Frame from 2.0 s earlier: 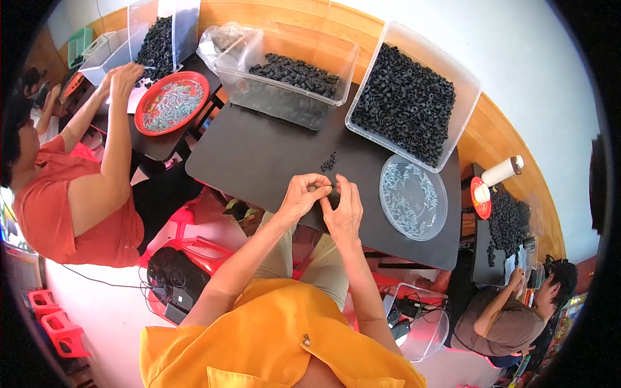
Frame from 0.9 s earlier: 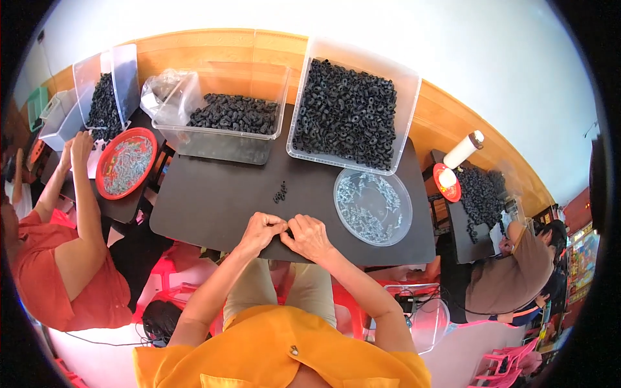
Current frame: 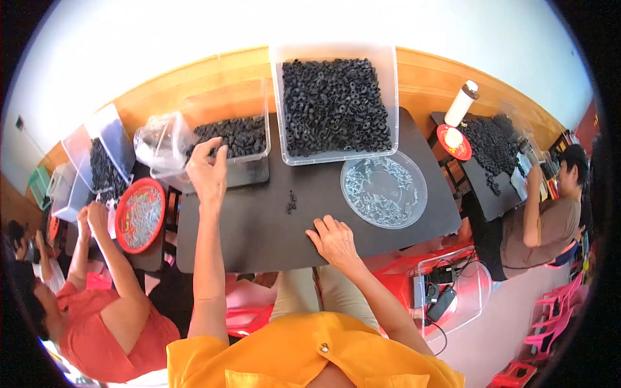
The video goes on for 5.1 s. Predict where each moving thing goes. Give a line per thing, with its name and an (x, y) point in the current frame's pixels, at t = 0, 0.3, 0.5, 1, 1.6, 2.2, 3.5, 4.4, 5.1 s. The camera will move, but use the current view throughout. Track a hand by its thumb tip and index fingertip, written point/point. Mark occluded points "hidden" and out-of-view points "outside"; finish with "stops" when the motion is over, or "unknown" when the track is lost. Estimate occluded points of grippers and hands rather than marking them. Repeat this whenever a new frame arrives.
small black plastic clip half: hidden hidden hidden (340, 119) (325, 222) (321, 219) (319, 222) (319, 220) (323, 224)
small black plastic clip half: hidden hidden hidden hidden hidden hidden (342, 233) (319, 195) (327, 223)
left hand: (224, 146)/(219, 139) (274, 167)/(273, 162) (327, 144)/(327, 139) (342, 122)/(340, 117) (318, 221)/(324, 215) (319, 222)/(323, 213) (317, 223)/(318, 217) (316, 222)/(318, 214) (320, 227)/(323, 220)
right hand: (310, 232)/(318, 223) (313, 231)/(319, 225) (313, 232)/(318, 227) (312, 231)/(317, 229) (381, 178)/(376, 172) (388, 181)/(387, 177) (326, 218)/(323, 212) (319, 198)/(320, 194) (332, 223)/(329, 218)

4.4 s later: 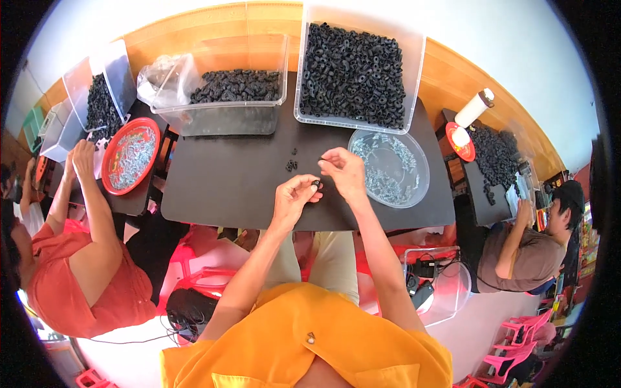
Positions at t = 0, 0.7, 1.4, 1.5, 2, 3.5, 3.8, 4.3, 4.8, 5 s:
small black plastic clip half: (317, 184) (321, 189) stops
small black plastic clip half: (321, 159) (326, 189) (322, 193) (323, 192) (324, 194) (325, 197) (328, 192) (327, 193) stops
left hand: (315, 186)/(318, 178) (318, 192)/(322, 185) (321, 195)/(321, 191) stops
right hand: (321, 162)/(322, 158) (331, 189)/(329, 183) (330, 190)/(330, 188) (329, 190)/(330, 188) (331, 193)/(332, 192) (325, 199)/(325, 187) (324, 197)/(327, 180) (321, 201)/(333, 193) stops

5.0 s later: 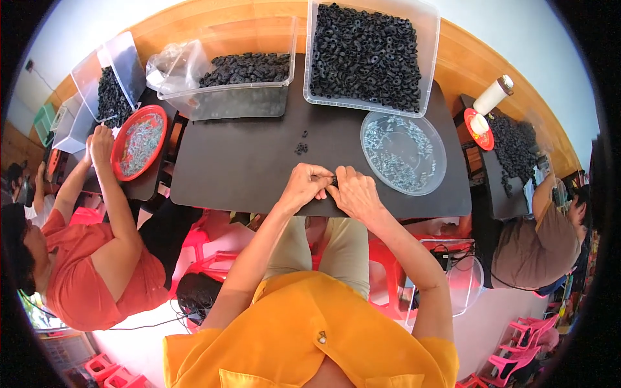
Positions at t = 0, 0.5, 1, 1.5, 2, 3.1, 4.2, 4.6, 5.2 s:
small black plastic clip half: hidden hidden hidden hidden hidden (342, 91) (343, 178) (344, 181) (344, 185)
small metal spring: hidden hidden hidden hidden (398, 157) (417, 146) (363, 176) (350, 180) hidden
left hand: (330, 178)/(331, 178) (288, 120)/(291, 119) (301, 126)/(304, 109) (321, 159)/(323, 145) (332, 97)/(332, 93) (329, 94)/(340, 88) (340, 182)/(343, 172) (341, 183)/(344, 176) (342, 187)/(346, 181)
right hand: (330, 186)/(344, 180) (336, 188)/(350, 176) (344, 188)/(350, 187) (405, 164)/(401, 158) (405, 159)/(406, 155) (419, 150)/(417, 141) (371, 171)/(373, 159) (350, 184)/(356, 171) (349, 186)/(355, 175)

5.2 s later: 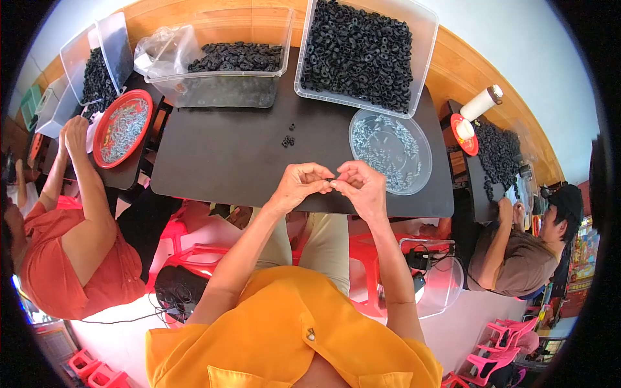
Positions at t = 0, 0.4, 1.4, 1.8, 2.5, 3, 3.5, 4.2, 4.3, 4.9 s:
small black plastic clip half: hidden hidden (339, 88) (341, 90) (340, 157) (332, 175) (334, 179) (327, 174) (327, 175) hidden
left hand: (328, 182)/(331, 176) (324, 180)/(327, 174) (324, 178)/(330, 170) (324, 177)/(331, 170) (321, 174)/(324, 164) (323, 176)/(325, 169) (326, 180)/(331, 174) (321, 176)/(322, 171) (321, 175)/(321, 171) (315, 166)/(316, 164)
right hand: (334, 181)/(341, 171) (327, 176)/(335, 173) (341, 93)/(339, 86) (343, 92)/(342, 87) (346, 153)/(342, 146) (337, 175)/(335, 170) (342, 179)/(341, 174) (332, 174)/(329, 168) (331, 180)/(328, 170) (321, 178)/(318, 168)

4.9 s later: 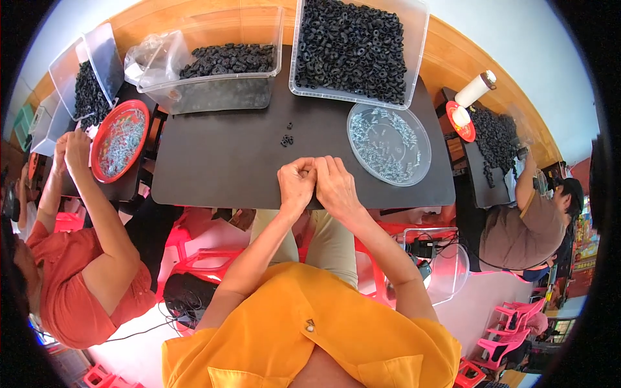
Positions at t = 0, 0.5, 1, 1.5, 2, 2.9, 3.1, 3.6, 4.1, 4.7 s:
small black plastic clip half: hidden hidden hidden hidden hidden (330, 166) (327, 169) (330, 172) (328, 170) (323, 178)
small metal spring: hidden hidden hidden hidden hidden hidden (351, 159) (334, 167) (332, 170) hidden
left hand: (316, 164)/(316, 161) (271, 114)/(270, 106) (263, 60)/(261, 47) (334, 75)/(330, 70) (330, 71)/(335, 64) (326, 170)/(329, 162) (324, 171)/(327, 164) (325, 171)/(329, 166) (324, 171)/(328, 165) (317, 180)/(319, 174)
right hand: (322, 176)/(319, 166) (321, 179)/(332, 161) (320, 178)/(326, 169) (320, 180)/(322, 176) (321, 178)/(323, 175) (387, 129)/(385, 127) (357, 153)/(355, 146) (337, 168)/(338, 162) (338, 171)/(337, 167) (296, 140)/(298, 134)

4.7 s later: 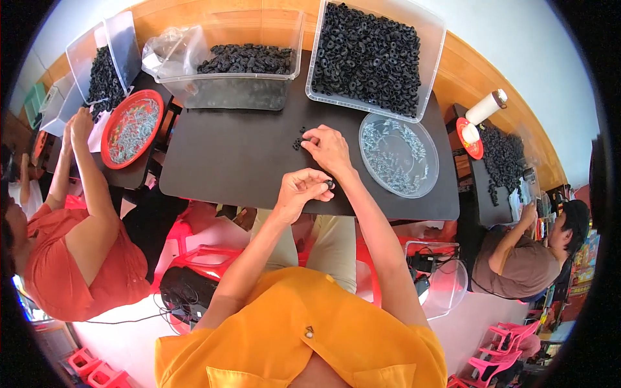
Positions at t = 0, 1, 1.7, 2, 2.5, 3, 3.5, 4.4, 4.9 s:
small black plastic clip half: (300, 141) (345, 179) (342, 183) (340, 183) hidden hidden hidden hidden hidden
left hand: (324, 185)/(327, 179) (335, 178)/(339, 175) (338, 184)/(339, 181) (335, 185)/(335, 182) (335, 182)/(334, 179) (330, 180)/(331, 178) (331, 179)/(332, 178) (317, 67)/(316, 60) (347, 86)/(347, 82)
right hand: (306, 144)/(308, 138) (350, 177)/(347, 172) (349, 183)/(351, 181) (347, 182)/(348, 180) (341, 192)/(339, 176) (339, 191)/(333, 179) (338, 186)/(337, 165) (335, 185)/(341, 181) unknown

